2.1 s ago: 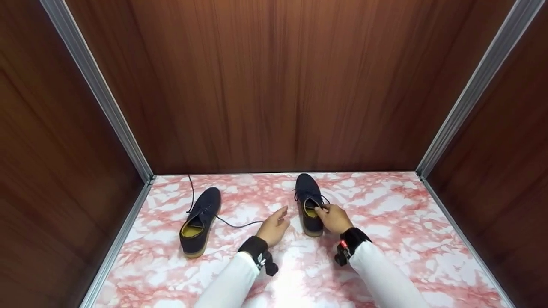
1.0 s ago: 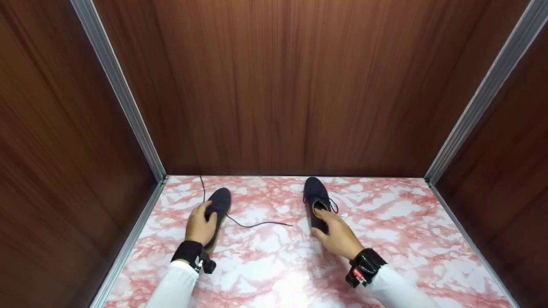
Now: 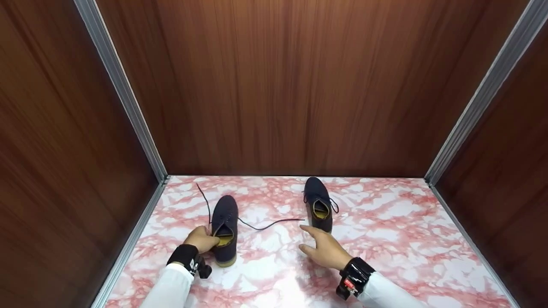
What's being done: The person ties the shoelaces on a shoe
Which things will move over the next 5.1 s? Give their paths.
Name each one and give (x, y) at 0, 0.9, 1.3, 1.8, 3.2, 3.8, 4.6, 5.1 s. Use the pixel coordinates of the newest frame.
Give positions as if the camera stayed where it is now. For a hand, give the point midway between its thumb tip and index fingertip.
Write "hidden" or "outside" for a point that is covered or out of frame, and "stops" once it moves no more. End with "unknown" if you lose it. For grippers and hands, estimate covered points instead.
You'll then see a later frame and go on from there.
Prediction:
navy shoe with yellow insole: (224, 229) (264, 249) (282, 251) (289, 252) stops
dark shoelace: (226, 222) (265, 241) (283, 243) (289, 243) (290, 242) stops
left hand: (218, 238) (259, 259) (278, 260) (285, 260) (278, 242) (280, 233) (280, 222) (288, 216)
right hand: (304, 231) (290, 244) (297, 249) (303, 251) (309, 241) (309, 233) (314, 214) (326, 234)

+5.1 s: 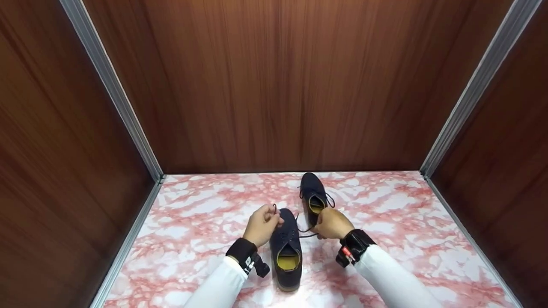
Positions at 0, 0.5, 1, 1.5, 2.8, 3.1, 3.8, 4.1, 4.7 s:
dark shoelace: (289, 237) (290, 235) (289, 234) (292, 234) (299, 228) (297, 229) stops
left hand: (283, 212) (291, 209) (291, 204) (295, 210) (303, 230) (298, 228) (295, 223) (294, 223) (290, 219)
right hand: (321, 229) (320, 205) (316, 193) (319, 192) (300, 188) (293, 182) (308, 220) (306, 230) (313, 233)

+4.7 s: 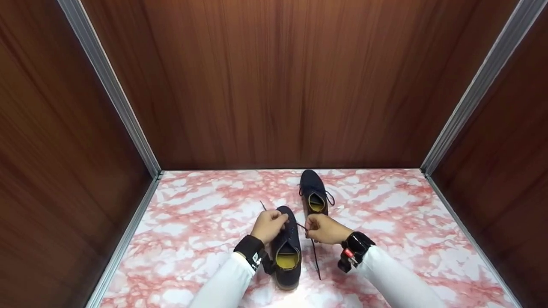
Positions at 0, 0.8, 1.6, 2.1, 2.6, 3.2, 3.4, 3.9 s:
left hand: (289, 218) (285, 214) (291, 217) (291, 216) (292, 218) (288, 223) (286, 226) (287, 229)
right hand: (313, 231) (318, 228) (319, 212) (317, 209) (307, 220) (299, 236) (302, 239) (309, 223)

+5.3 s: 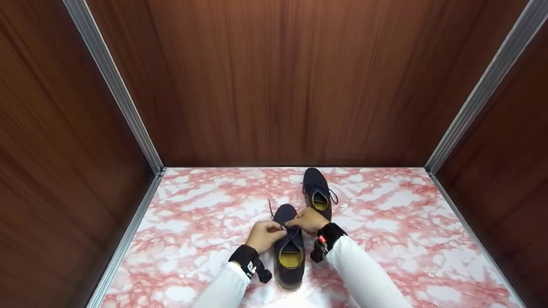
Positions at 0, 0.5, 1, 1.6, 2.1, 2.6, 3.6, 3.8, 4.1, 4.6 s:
left hand: (290, 229) (290, 229) (290, 230) (289, 229) (285, 222) (285, 216) (285, 207) (281, 207) stops
right hand: (297, 224) (298, 215) (307, 195) (306, 197) (312, 195) (307, 201) (313, 202) (308, 205) (310, 204) (322, 196)

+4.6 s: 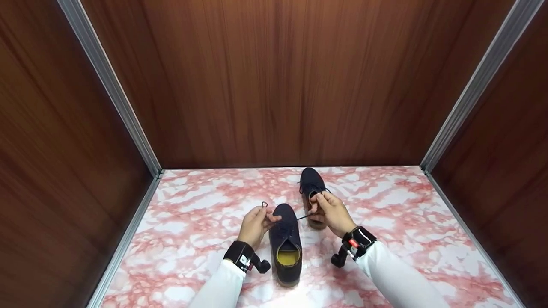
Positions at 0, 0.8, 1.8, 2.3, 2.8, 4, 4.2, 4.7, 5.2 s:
dark shoelace: (287, 226) (286, 232) (288, 236) (287, 237) (287, 236) stops
left hand: (274, 206) (271, 210) (270, 218) (269, 225) (266, 227) (267, 228) (268, 227) (269, 221) (268, 209)
right hand: (318, 195) (322, 197) (327, 202) (327, 205) (325, 205) (315, 207) (316, 208) stops

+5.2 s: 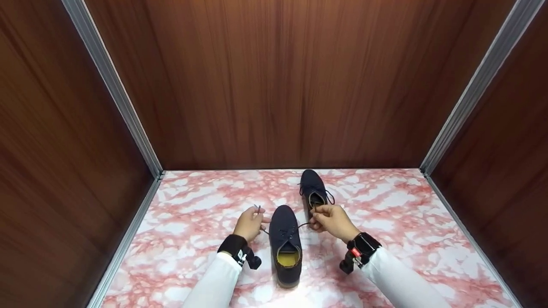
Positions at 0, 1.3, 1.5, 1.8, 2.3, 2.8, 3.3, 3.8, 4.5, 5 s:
dark shoelace: (286, 234) (287, 234) (287, 234) (287, 233) (287, 232) (283, 230) (280, 228) (279, 231) (273, 232) (274, 233)
left hand: (268, 210) (279, 219) (276, 224) (273, 227) stops
right hand: (316, 213) (313, 205) (311, 201) (307, 199) (303, 194) (292, 186) (282, 191) (289, 212) (284, 236) (286, 242)

